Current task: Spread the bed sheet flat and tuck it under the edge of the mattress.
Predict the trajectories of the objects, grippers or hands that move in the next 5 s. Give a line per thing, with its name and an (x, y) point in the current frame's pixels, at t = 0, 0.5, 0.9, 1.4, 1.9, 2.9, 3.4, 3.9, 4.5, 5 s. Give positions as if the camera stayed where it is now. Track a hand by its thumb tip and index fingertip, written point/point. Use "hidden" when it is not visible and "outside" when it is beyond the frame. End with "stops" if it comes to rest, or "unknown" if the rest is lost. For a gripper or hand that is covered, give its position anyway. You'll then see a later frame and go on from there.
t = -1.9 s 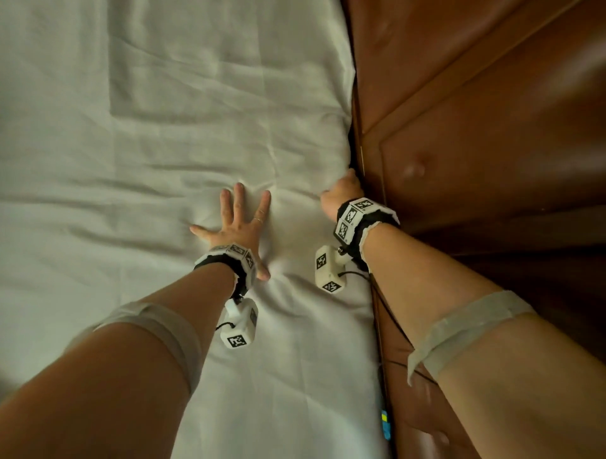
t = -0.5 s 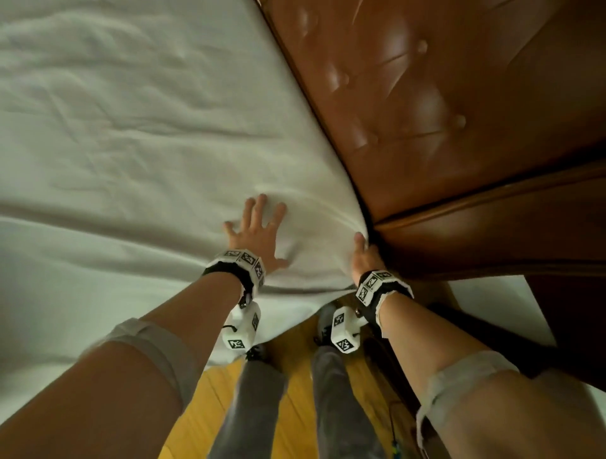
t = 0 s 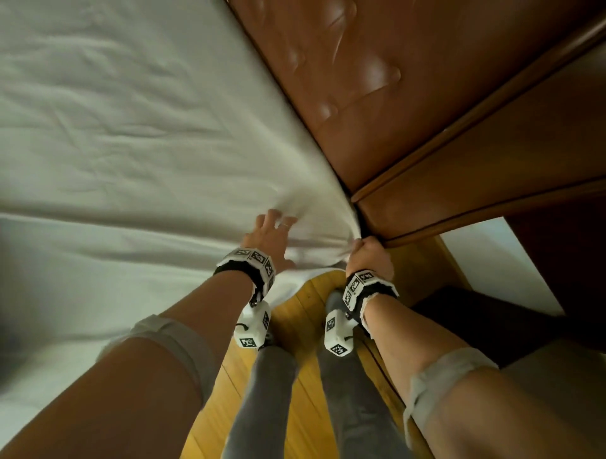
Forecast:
light grey bed sheet: (161, 161) (124, 230) (135, 250) (101, 268) (59, 317) outside outside outside outside outside
left hand: (295, 266)/(293, 218) (216, 343)/(190, 315) (210, 394)/(207, 385) (143, 403)/(147, 399) outside/(8, 444) outside outside outside outside outside
right hand: (365, 242)/(361, 249) (259, 287)/(279, 317) (281, 336)/(285, 353) (211, 363)/(215, 378) (68, 440)/(65, 412) outside outside outside outside outside

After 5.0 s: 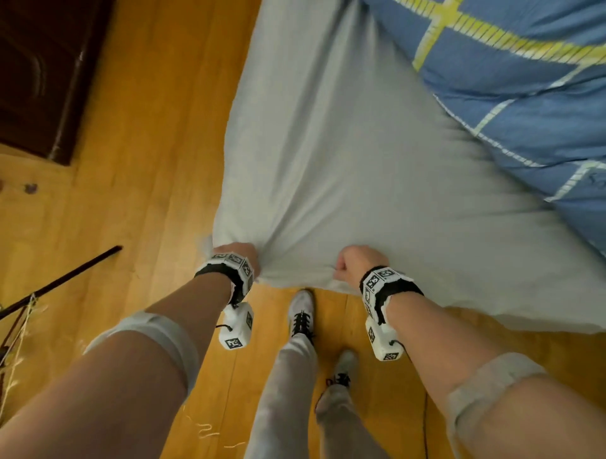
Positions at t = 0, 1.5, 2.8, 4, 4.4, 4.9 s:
light grey bed sheet: (369, 180) (603, 164) stops
left hand: (247, 275)/(243, 274) outside outside outside outside outside
right hand: (336, 273)/(341, 274) outside outside outside outside outside

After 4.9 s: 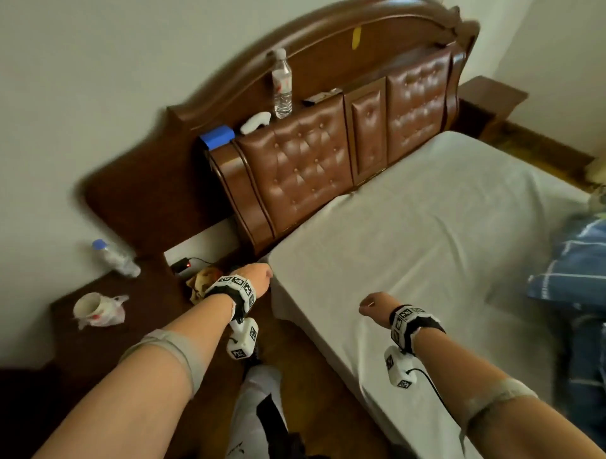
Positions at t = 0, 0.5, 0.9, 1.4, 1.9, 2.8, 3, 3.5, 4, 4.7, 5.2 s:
light grey bed sheet: (450, 270) (450, 270) (343, 255) (332, 246) (329, 251) (329, 252) (325, 252) (331, 258) (458, 287) stops
left hand: (267, 275)/(272, 275) (251, 260)/(256, 253) (261, 270)/(264, 262) (256, 270)/(254, 260) (262, 268)/(261, 272) (234, 277)/(236, 278) (248, 272)/(251, 265) (264, 269)/(267, 255) (273, 235)/(279, 235) (290, 208)/(296, 211) (261, 260)/(263, 259)
right hand: (358, 311)/(361, 310) (286, 261)/(291, 258) (280, 277)/(290, 263) (275, 267)/(283, 254) (277, 267)/(284, 254) (271, 265)/(278, 250) (270, 260)/(278, 247) (271, 277)/(283, 260) (301, 240)/(313, 231) (343, 247)/(357, 242) (282, 288)/(285, 296)

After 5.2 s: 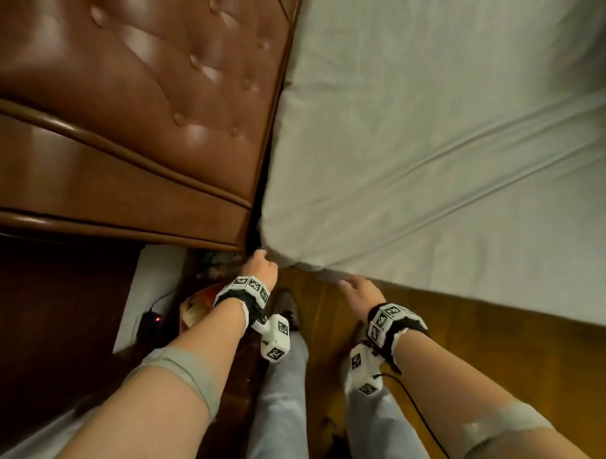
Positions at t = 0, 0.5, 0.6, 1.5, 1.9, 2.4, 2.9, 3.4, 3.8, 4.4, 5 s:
light grey bed sheet: (440, 151) (369, 218) (372, 220) (421, 214) (409, 217) (378, 215) (359, 215) (339, 234) (341, 222) (425, 148) (425, 148)
left hand: (269, 261)/(265, 252) (278, 270)/(268, 257) (285, 273)/(272, 259) (303, 253)/(300, 263) (283, 268)/(259, 253) (257, 255)/(262, 255) (267, 260)/(271, 256) (267, 253)/(274, 255) (269, 246)/(283, 242) (282, 270)/(289, 267) (313, 280)/(314, 278)
right hand: (339, 281)/(343, 282) (336, 282)/(337, 283) (328, 276)/(337, 277) (425, 305)/(412, 310) (379, 292)/(379, 294) (334, 281)/(338, 280) (329, 282)/(327, 275) (333, 279)/(332, 272) (343, 272)/(340, 257) (344, 292)/(341, 286) (376, 291)/(371, 285)

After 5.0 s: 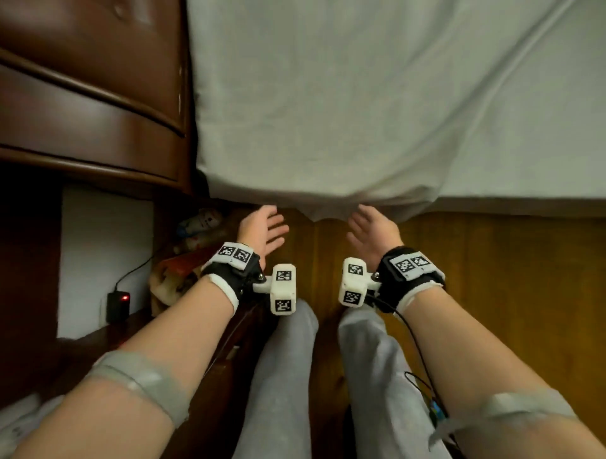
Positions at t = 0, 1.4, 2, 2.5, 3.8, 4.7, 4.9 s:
light grey bed sheet: (398, 104) (398, 104) (398, 104) (398, 104) outside outside outside

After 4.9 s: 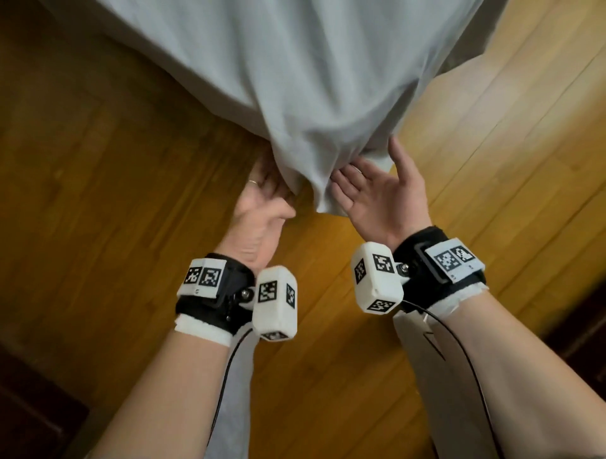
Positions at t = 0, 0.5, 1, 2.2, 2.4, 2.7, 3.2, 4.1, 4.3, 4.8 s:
light grey bed sheet: (317, 76) (315, 89) (301, 85) (313, 87) (313, 89) (318, 92) (317, 100) (294, 14) hidden hidden
left hand: (297, 205)/(290, 161) (276, 175)/(279, 172) (261, 161)/(269, 152) (301, 181)/(307, 180) (273, 173)/(281, 161) (273, 149)/(275, 145) (301, 189)/(308, 186) (263, 169)/(262, 152) (192, 177)/(216, 138) unknown
right hand: (385, 141)/(345, 158) (387, 170)/(382, 170) (380, 141)/(358, 152) (370, 166)/(365, 169) (379, 145)/(354, 154) (381, 123)/(346, 129) (375, 188)/(357, 189) (357, 152)/(364, 144) (364, 84)/(385, 81) unknown

